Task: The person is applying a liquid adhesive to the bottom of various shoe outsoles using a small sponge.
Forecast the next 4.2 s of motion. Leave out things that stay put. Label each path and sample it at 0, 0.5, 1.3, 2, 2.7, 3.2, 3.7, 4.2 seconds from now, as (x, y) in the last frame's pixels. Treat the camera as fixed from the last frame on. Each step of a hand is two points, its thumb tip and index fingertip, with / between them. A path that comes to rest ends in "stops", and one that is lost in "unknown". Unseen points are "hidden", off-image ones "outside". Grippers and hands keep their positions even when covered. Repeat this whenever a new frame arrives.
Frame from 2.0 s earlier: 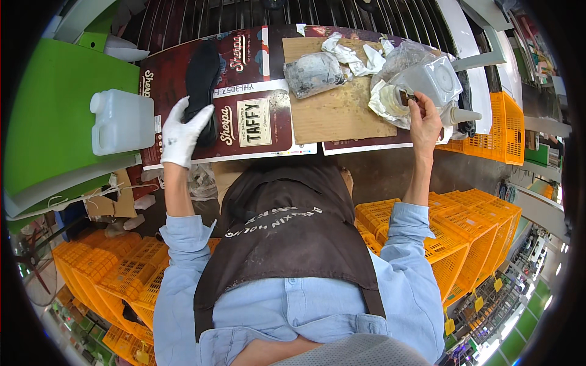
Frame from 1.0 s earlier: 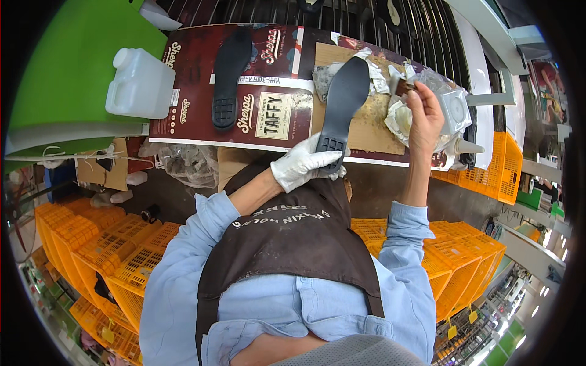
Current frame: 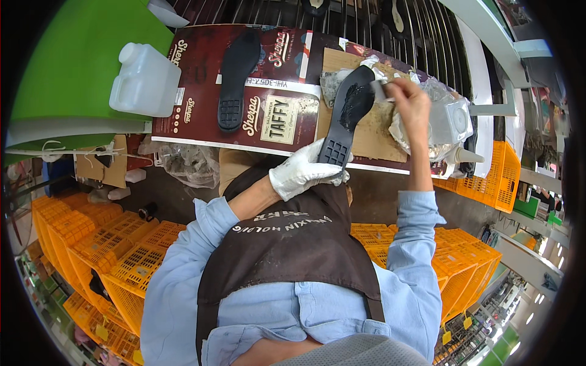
small sponge applicator brush: (381, 91) (369, 79) (347, 87) (331, 77) (306, 120) (338, 105) (326, 160) (328, 148)
black rubber shoe outsole: (346, 119) (339, 118) (332, 117) (328, 118) (322, 124) (325, 114) (328, 114) (337, 115)
left hand: (339, 170)/(347, 149) (329, 168)/(337, 147) (318, 164)/(328, 139) (318, 161)/(328, 138) (319, 167)/(326, 138) (319, 163)/(324, 130) (281, 115)/(323, 114) (282, 110)/(341, 122)
right hand: (392, 86)/(395, 81) (390, 69)/(391, 63) (358, 67)/(355, 62) (333, 78)/(330, 72) (314, 97)/(307, 89) (355, 114)/(353, 102) (347, 162)/(341, 152) (340, 173)/(340, 162)

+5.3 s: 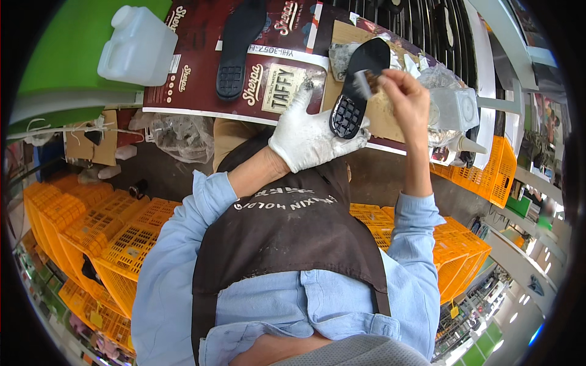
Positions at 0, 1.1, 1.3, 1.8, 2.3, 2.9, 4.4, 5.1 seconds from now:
small sponge applicator brush: (366, 83) (401, 42) (376, 44) (349, 72) (341, 55) (326, 76) (383, 52) (386, 56)
black rubber shoe outsole: (357, 90) (348, 85) (344, 85) (338, 87) (336, 84) (335, 87) (340, 80) (346, 86)
left hand: (304, 81)/(360, 104) (305, 98)/(329, 93) (299, 95)/(321, 88) (292, 95)/(317, 86) (290, 93)/(318, 88) (288, 92)/(317, 87) (301, 117)/(316, 80) (312, 124)/(322, 83)
right hand: (386, 83)/(387, 75) (399, 41)/(398, 34) (390, 38)/(387, 31) (362, 48)/(355, 42) (349, 46)/(343, 39) (336, 50)/(330, 43) (398, 46)/(398, 42) (395, 53)/(399, 43)

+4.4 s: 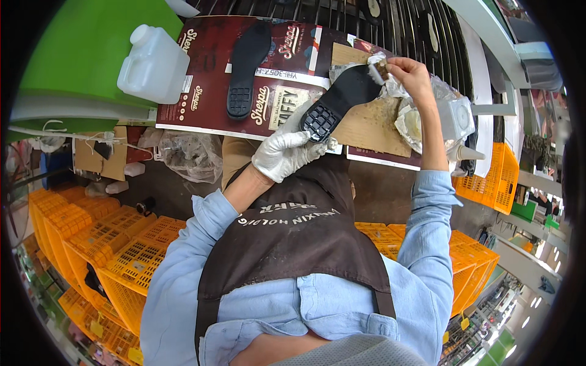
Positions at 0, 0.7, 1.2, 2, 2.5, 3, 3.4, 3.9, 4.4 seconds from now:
small sponge applicator brush: (379, 70) (382, 74) (357, 97) (350, 153) (341, 140) (327, 155) (311, 177) (359, 104) (338, 93)
black rubber shoe outsole: (339, 99) (342, 103) (342, 103) (346, 99) (355, 104) (355, 107) (355, 108) (343, 105) (341, 110)
left hand: (305, 133)/(317, 100) (315, 140)/(323, 102) (317, 135)/(329, 101) (326, 127)/(337, 97) (321, 123)/(340, 106) (327, 129)/(342, 109) (324, 121)/(340, 110) (310, 125)/(326, 107) (307, 128)/(327, 101)
right hand: (392, 64)/(393, 60) (390, 71)/(393, 61) (368, 110)/(369, 95) (366, 158)/(372, 143) (357, 158)/(359, 146) (344, 157)/(348, 144) (331, 180)/(333, 166) (375, 102)/(373, 92) (352, 77)/(346, 66)

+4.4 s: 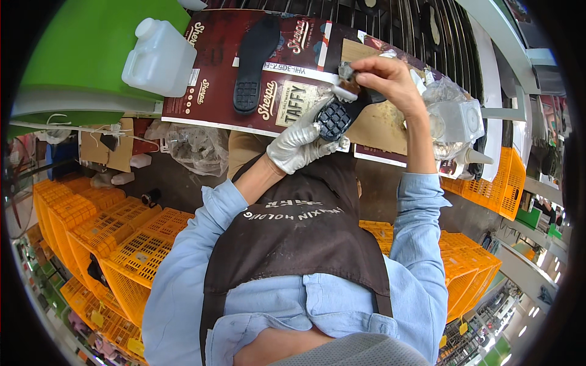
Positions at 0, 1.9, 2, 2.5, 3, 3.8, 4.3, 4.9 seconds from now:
small sponge applicator brush: (347, 90) (383, 104) (384, 105) (387, 109) (385, 118) (441, 126) (433, 125) (444, 131)
black rubber shoe outsole: (350, 107) (287, 89) (285, 87) hidden hidden hidden hidden hidden
left hand: (315, 125)/(335, 98) (244, 107)/(268, 85) (243, 116)/(259, 82) unknown
right hand: (362, 74)/(356, 62) (398, 105)/(394, 97) (399, 105)/(396, 98) (401, 112)/(400, 106) (400, 119)/(398, 112) (444, 128)/(450, 123) (436, 128)/(442, 124) (443, 139)/(450, 134)

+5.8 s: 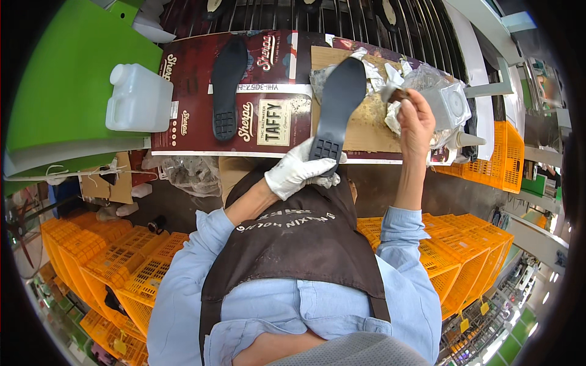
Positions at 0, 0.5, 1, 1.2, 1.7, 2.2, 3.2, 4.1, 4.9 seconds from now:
small sponge applicator brush: (395, 94) (341, 108) (357, 99) (380, 80) (381, 63) (353, 66) (323, 83) (299, 135) (319, 127)
black rubber shoe outsole: (336, 114) (335, 120) (336, 119) (335, 118) (332, 120) (326, 119) (319, 127) (314, 138) (315, 117)
left hand: (331, 162)/(336, 145) (332, 172)/(338, 151) (331, 171)/(337, 151) (329, 170)/(335, 150) (323, 169)/(331, 147) (317, 170)/(326, 145) (314, 166)/(322, 142) (314, 170)/(321, 141) (272, 124)/(311, 117)
right hand: (403, 101)/(405, 90) (355, 117)/(353, 104) (375, 91)/(376, 82) (384, 79)/(387, 72) (387, 60)/(390, 53) (364, 55)/(361, 48) (329, 75)/(325, 68) (312, 105)/(302, 93) (339, 140)/(332, 129)

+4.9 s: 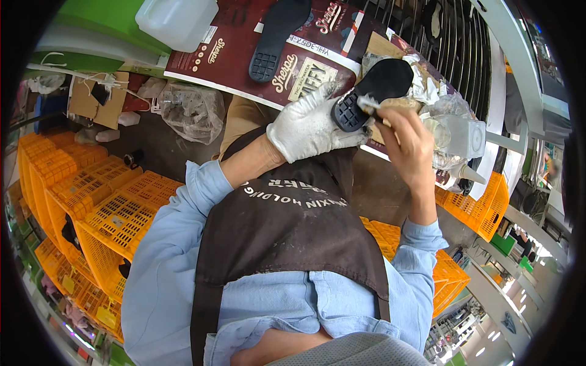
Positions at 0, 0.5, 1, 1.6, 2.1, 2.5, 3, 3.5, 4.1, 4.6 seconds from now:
small sponge applicator brush: (369, 105) (357, 128) (364, 128) (354, 129) (390, 92) (379, 99) (424, 81) (407, 71) (386, 65) (372, 75)
black rubber shoe outsole: (370, 94) (373, 95) (378, 97) (381, 97) (382, 97) (382, 97) (382, 95) (370, 92) (365, 91) (362, 92)
left hand: (324, 82)/(361, 93) (324, 80)/(370, 97) (327, 80)/(379, 108) (333, 79)/(382, 103) (330, 81)/(381, 106) (346, 100)/(375, 112) (346, 107)/(370, 116) (323, 94)/(347, 91) (312, 97)/(338, 89) (312, 96)/(338, 89)
right hand: (382, 124)/(383, 112) (366, 149)/(367, 135) (365, 152)/(370, 140) (364, 143)/(368, 132) (390, 110)/(394, 97) (397, 105)/(399, 95) (431, 82)/(434, 77) (426, 69)/(427, 62) (404, 57)/(401, 49) (387, 58)/(383, 51)

